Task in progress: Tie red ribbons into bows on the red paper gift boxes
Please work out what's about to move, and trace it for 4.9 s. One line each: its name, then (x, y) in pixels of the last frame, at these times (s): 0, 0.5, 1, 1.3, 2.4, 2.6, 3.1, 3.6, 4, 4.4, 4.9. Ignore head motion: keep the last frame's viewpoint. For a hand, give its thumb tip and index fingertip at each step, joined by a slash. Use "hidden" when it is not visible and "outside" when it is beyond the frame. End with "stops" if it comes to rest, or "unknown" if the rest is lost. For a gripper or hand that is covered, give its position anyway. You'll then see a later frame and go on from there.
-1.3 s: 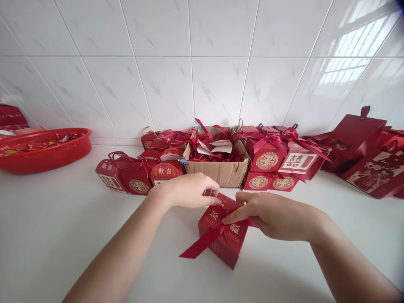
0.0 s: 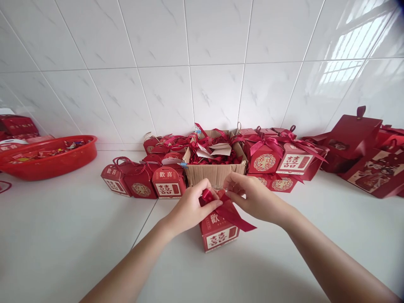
red satin ribbon: (224, 205) (221, 205) (222, 208) (222, 207) (212, 208) (212, 208) (211, 211) (211, 209) (210, 212) stops
left hand: (222, 201)/(214, 200) (221, 205)/(213, 200) (221, 208)/(211, 201) (222, 206)/(210, 201) (196, 192)/(193, 200) (196, 203)/(190, 220) (201, 222)/(190, 237) (204, 202)/(214, 192) (203, 205)/(205, 204) (201, 207)/(198, 208) (213, 203)/(210, 202)
right hand: (231, 194)/(230, 194) (236, 193)/(236, 194) (238, 217)/(255, 228) (241, 227)/(255, 238) (212, 198)/(215, 204) (214, 204)/(217, 208) (215, 206)/(221, 211) (223, 202)/(219, 197) (226, 207)/(212, 212) (226, 211)/(212, 218) (228, 215)/(211, 220)

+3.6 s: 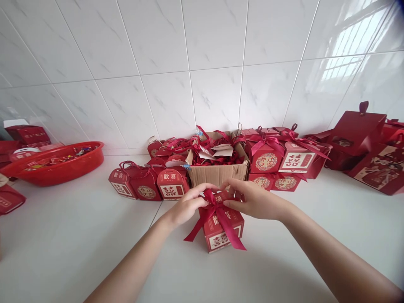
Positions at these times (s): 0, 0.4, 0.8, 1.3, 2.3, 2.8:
red paper gift box: (222, 226) (221, 228) (221, 230) (220, 231) (219, 234) (220, 235)
red satin ribbon: (215, 208) (214, 211) (215, 214) (214, 214) (219, 217) (218, 216)
left hand: (208, 201)/(218, 192) (207, 205)/(209, 204) (205, 207)/(202, 207) (217, 202)/(214, 202) (222, 216)/(205, 217) (215, 209)/(209, 211)
right hand: (226, 201)/(223, 197) (229, 206)/(216, 211) (229, 209)/(216, 217) (232, 214)/(215, 219) (230, 204)/(234, 200) (227, 202)/(230, 194)

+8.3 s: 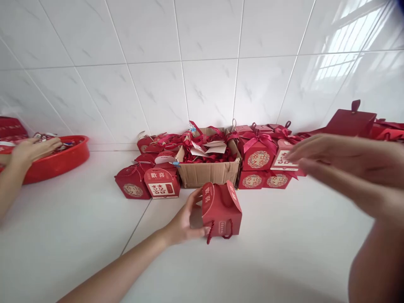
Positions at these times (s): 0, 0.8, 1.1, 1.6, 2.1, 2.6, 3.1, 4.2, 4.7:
red paper gift box: (220, 212) (217, 218) (220, 230) (215, 210) (215, 211) (217, 218) (218, 218) (219, 213) (219, 213)
left hand: (210, 231)/(205, 188) (209, 238)/(203, 189) (203, 250)/(204, 192) (205, 233)/(194, 185) (207, 238)/(206, 198) (207, 249)/(209, 203) (208, 249)/(208, 202) (180, 137)/(180, 137) (208, 213)/(226, 175)
right hand: (308, 171)/(294, 162) (234, 216)/(235, 225) (233, 193)/(230, 196) (246, 182)/(240, 186) (251, 212)/(223, 205) (249, 213)/(230, 222) (250, 211)/(243, 216) (239, 217)/(239, 224) (230, 170)/(225, 182)

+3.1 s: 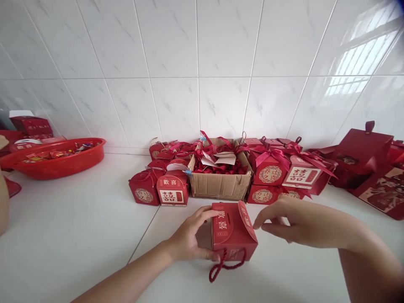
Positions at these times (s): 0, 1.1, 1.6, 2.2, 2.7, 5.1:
red satin ribbon: hidden hidden (235, 181) (260, 182) (250, 193) hidden
left hand: (218, 265)/(220, 214) (194, 146)/(193, 146) (231, 226)/(250, 190) (229, 206)/(236, 184) (237, 194)/(237, 211) unknown
right hand: (266, 227)/(257, 233) (255, 233)/(255, 241) (250, 184)/(243, 195) (264, 176)/(261, 176) (257, 182)/(258, 194) unknown

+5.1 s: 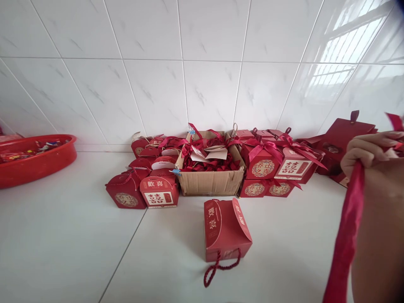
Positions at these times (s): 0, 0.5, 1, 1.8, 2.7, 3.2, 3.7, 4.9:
red paper gift box: (226, 229) (226, 229) (226, 229) (227, 235) (221, 233) (224, 237) stops
red satin ribbon: hidden hidden (303, 245) (303, 246) (279, 236) (248, 218) (251, 217) (256, 235)

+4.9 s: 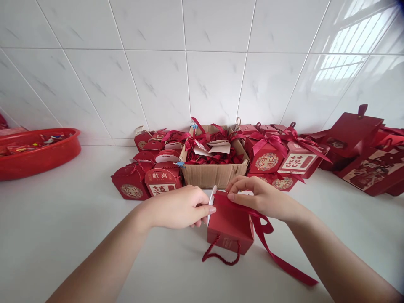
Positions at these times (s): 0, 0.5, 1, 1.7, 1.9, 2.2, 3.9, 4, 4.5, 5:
red satin ribbon: (260, 224) (261, 224) (264, 226) (265, 230) (264, 229) (256, 214) (235, 205) (235, 206) (232, 207) (227, 208)
left hand: (219, 209)/(199, 224) (217, 208)/(200, 224) (223, 216)/(200, 230) (213, 187)/(199, 203) (218, 198)/(204, 208) (183, 156)/(191, 166) (115, 132)/(106, 158) (112, 132)/(107, 158) (116, 132)/(136, 135) (117, 136)/(134, 122)
right hand: (229, 197)/(231, 205) (229, 197)/(230, 205) (226, 195)/(228, 204) (222, 196)/(223, 205) (220, 196)/(221, 204) (263, 192)/(247, 186) unknown

